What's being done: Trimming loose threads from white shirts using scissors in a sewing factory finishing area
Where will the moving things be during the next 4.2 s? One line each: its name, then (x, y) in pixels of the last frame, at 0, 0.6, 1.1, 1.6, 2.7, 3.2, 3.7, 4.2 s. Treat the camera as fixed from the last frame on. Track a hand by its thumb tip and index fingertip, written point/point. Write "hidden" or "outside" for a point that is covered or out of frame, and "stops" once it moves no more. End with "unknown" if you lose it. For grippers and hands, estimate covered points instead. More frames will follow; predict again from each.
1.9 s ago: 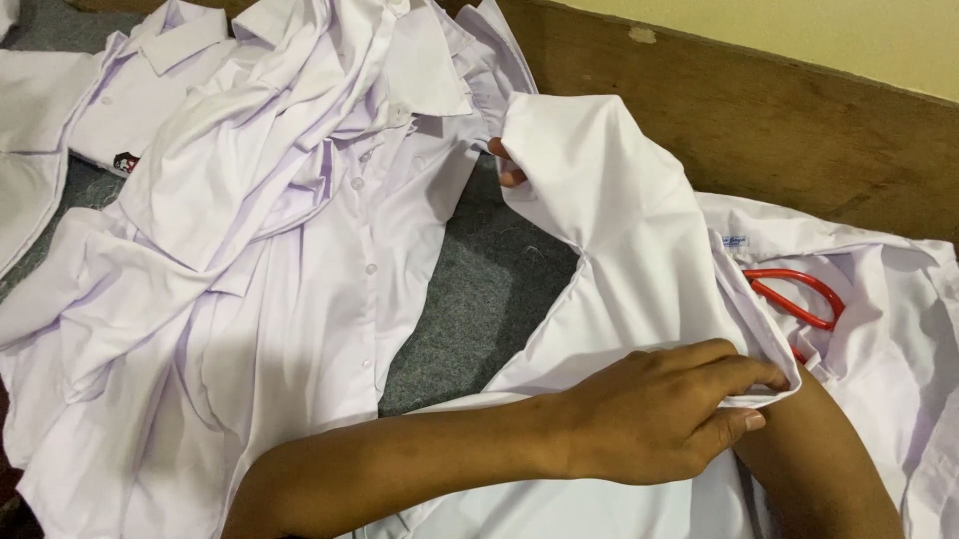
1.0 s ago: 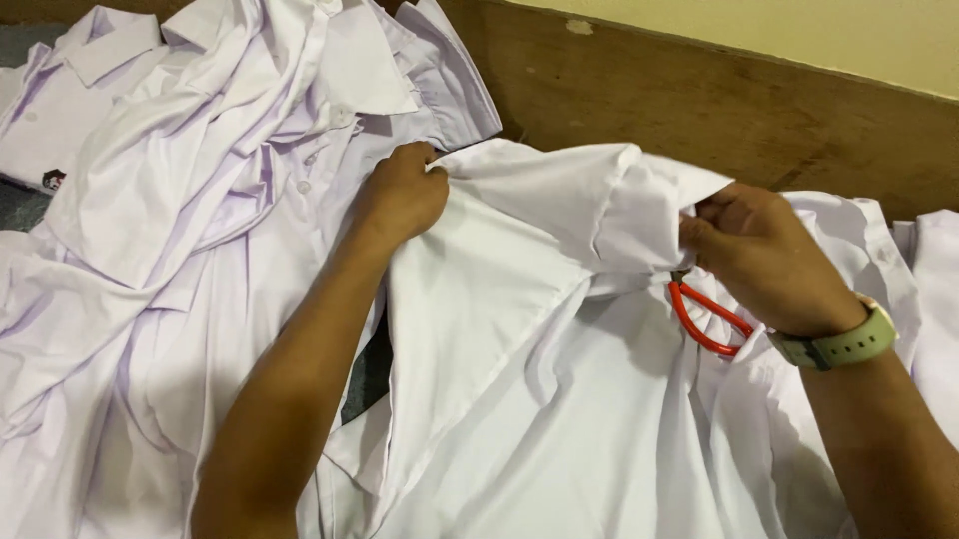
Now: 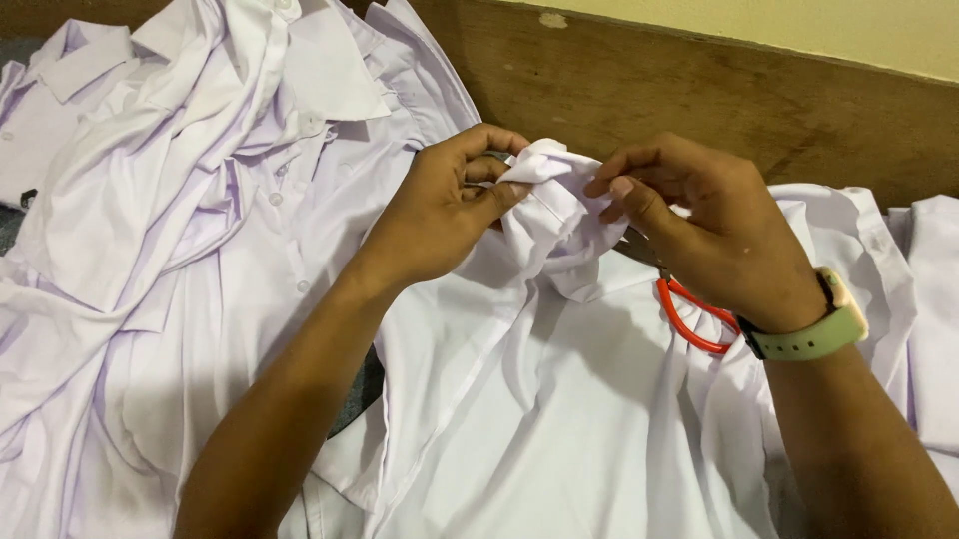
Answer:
white short-sleeved shirt: (614, 382) (629, 377) (646, 375) (658, 373) (663, 368) (654, 370) (661, 369) (665, 369)
left hand: (527, 184)/(537, 156) (610, 244)/(559, 227) (571, 273)/(569, 271) (533, 275)/(537, 265) (553, 255)/(518, 280) (540, 245)/(518, 247) (535, 242)/(501, 270) (538, 224)/(524, 226)
right hand: (613, 188)/(599, 188) (613, 174)/(610, 188) (677, 156)/(685, 182) (630, 192)/(635, 176) (685, 228)/(660, 187) (698, 226)/(682, 214) (682, 175)/(719, 154) (732, 132)/(727, 127)

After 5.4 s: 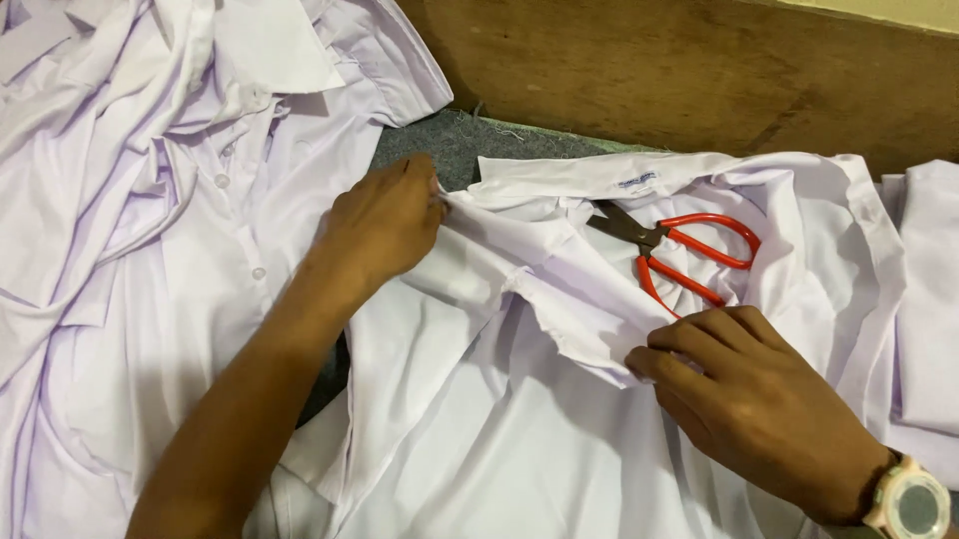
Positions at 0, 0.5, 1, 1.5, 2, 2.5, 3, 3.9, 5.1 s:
white short-sleeved shirt: (614, 359) (613, 352) (598, 344) (602, 349) (605, 347) (607, 346) (606, 348) (611, 341) (590, 345)
left hand: (435, 205)/(431, 196) (494, 338)/(504, 291) (487, 332)/(503, 294) (488, 311)/(511, 305) (497, 321)/(505, 317) (499, 311)/(518, 319) (518, 400)/(541, 402) (376, 262)/(396, 254) (321, 171)/(291, 229)
right hand: (663, 375)/(636, 361) (631, 400)/(601, 383) (619, 399)/(598, 358) (664, 363)/(619, 338) (666, 362)/(622, 327) (656, 356)/(625, 323) (647, 367)/(626, 344) (621, 386)/(648, 350) (614, 380)/(602, 344)

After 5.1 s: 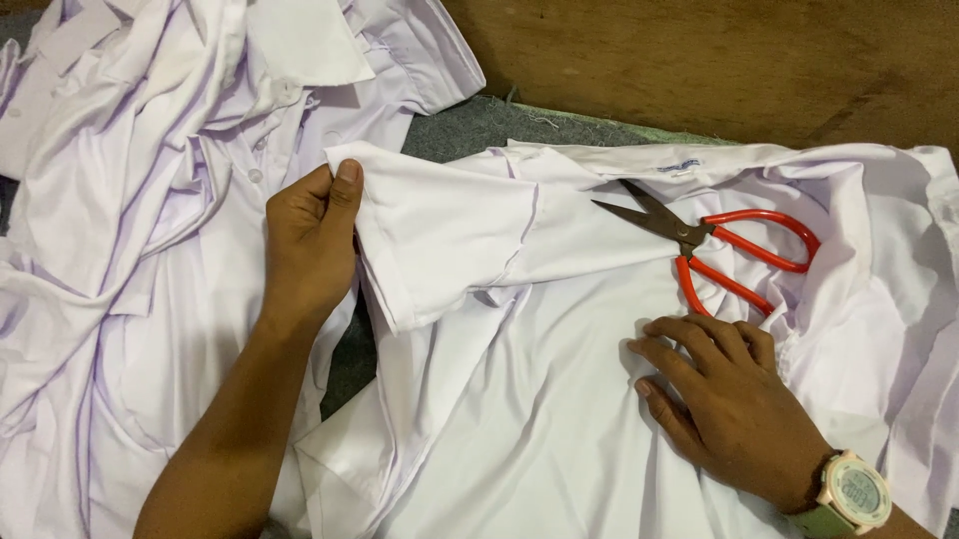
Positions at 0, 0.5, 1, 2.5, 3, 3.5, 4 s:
white short-sleeved shirt: (622, 352) (618, 351) (616, 352) (641, 356) (641, 350) stops
left hand: (350, 166)/(320, 224) (380, 194)/(388, 233) (399, 209)/(424, 196) (563, 339)/(563, 293) (531, 311)/(563, 290) (519, 298)/(536, 313) (512, 301)/(524, 311)
right hand: (646, 387)/(635, 348) (645, 387)/(636, 347) (647, 388)/(635, 346) (662, 342)/(660, 397) (720, 309)/(711, 381) (759, 321)/(767, 304) (737, 345)/(713, 333)

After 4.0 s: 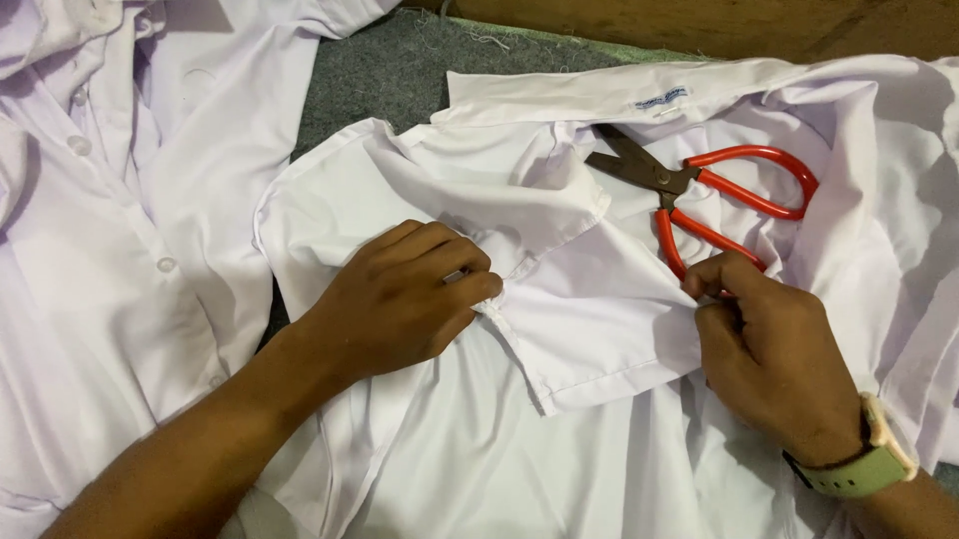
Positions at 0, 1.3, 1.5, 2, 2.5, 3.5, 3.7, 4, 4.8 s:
white short-sleeved shirt: (614, 322) (615, 348) (613, 350) (616, 350) (615, 338) (631, 345) (620, 345) (616, 342) (621, 327)
red-handled scissors: (686, 190) (686, 190) (686, 190) (692, 193) (723, 196) (896, 258) (723, 399) (658, 401) (612, 403)
left hand: (461, 281)/(475, 294) (470, 298)/(497, 290) (475, 321)/(494, 303) (491, 313)/(487, 310) (480, 324)/(496, 311) (480, 313)/(491, 314) (477, 324)/(488, 318) (478, 325)/(492, 320) (485, 309)/(491, 307)
right hand: (721, 311)/(693, 297) (675, 264)/(681, 239) (708, 258)/(699, 219) (710, 249)/(704, 222) (763, 243)/(737, 257) (929, 359)/(929, 304) (769, 504)/(733, 461) (646, 460)/(662, 445) (621, 446)/(614, 368)

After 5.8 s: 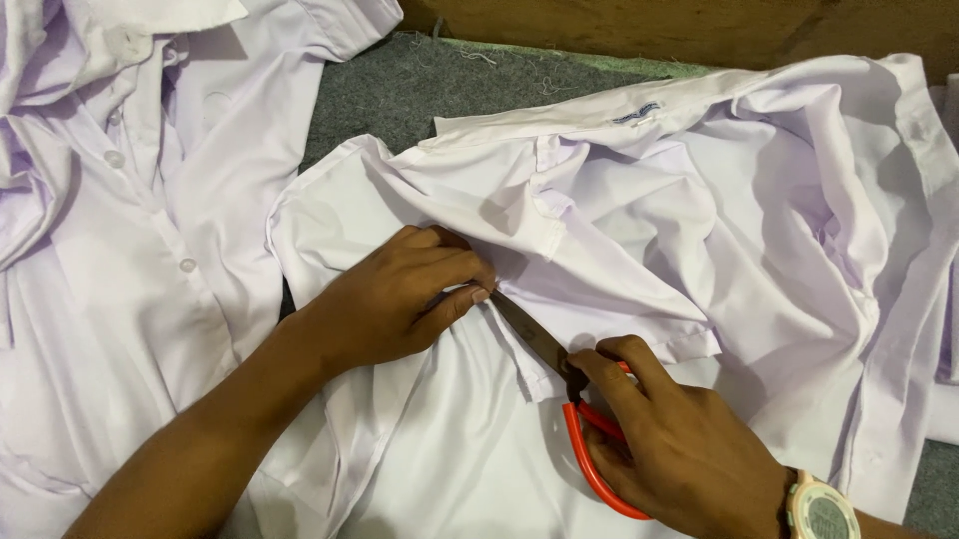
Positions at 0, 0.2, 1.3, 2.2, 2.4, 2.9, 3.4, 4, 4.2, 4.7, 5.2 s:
red-handled scissors: (578, 380) (578, 381) (573, 376) (599, 389) (597, 387) (588, 380) (579, 373) (583, 374) (586, 377) (610, 370) (612, 366)
left hand: (478, 292)/(486, 295) (480, 293)/(489, 295) (483, 291)/(490, 298) (480, 301)/(490, 299) (477, 295)/(488, 297) (477, 295)/(487, 300) (478, 288)/(488, 299) (477, 284)/(489, 297) (477, 281)/(489, 295) (397, 195)/(401, 203) (355, 128)/(342, 57)
right hand: (585, 432)/(581, 353) (581, 435)/(579, 354) (577, 411)/(574, 353) (605, 429)/(591, 357) (604, 426)/(590, 355) (598, 417)/(584, 350) (588, 407)/(576, 347) (592, 407)/(578, 348) (594, 412)/(578, 354) (612, 403)/(610, 339) (608, 406)/(612, 338)

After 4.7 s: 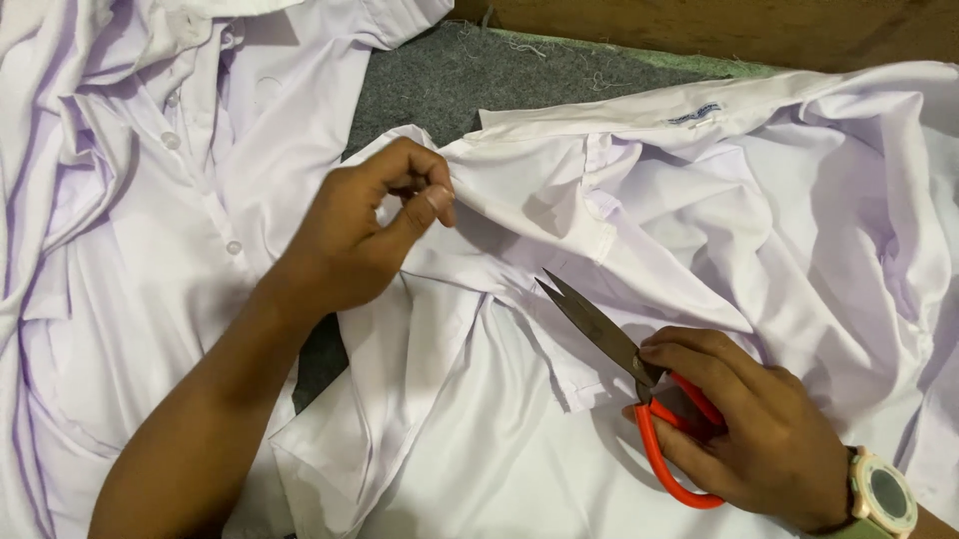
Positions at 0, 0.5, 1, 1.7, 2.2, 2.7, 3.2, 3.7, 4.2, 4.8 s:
red-handled scissors: (650, 382) (652, 378) (709, 400) (716, 394) (715, 390) (704, 390) (642, 385) (639, 385) stops
left hand: (444, 192)/(447, 200) (407, 123)/(401, 50) (526, 338)/(561, 295) (531, 301)/(552, 299) (525, 285)/(544, 273) (527, 290)/(534, 262) (528, 300)/(532, 279) (520, 302)/(524, 276) stops
right hand: (650, 416)/(652, 351) (645, 419)/(654, 349) (682, 440)/(729, 364) (689, 435)/(729, 361) (691, 428)/(726, 365) (679, 429)/(725, 364) (645, 419)/(644, 361) (640, 416)/(643, 358) (637, 407)/(641, 360) (639, 407)/(638, 357)

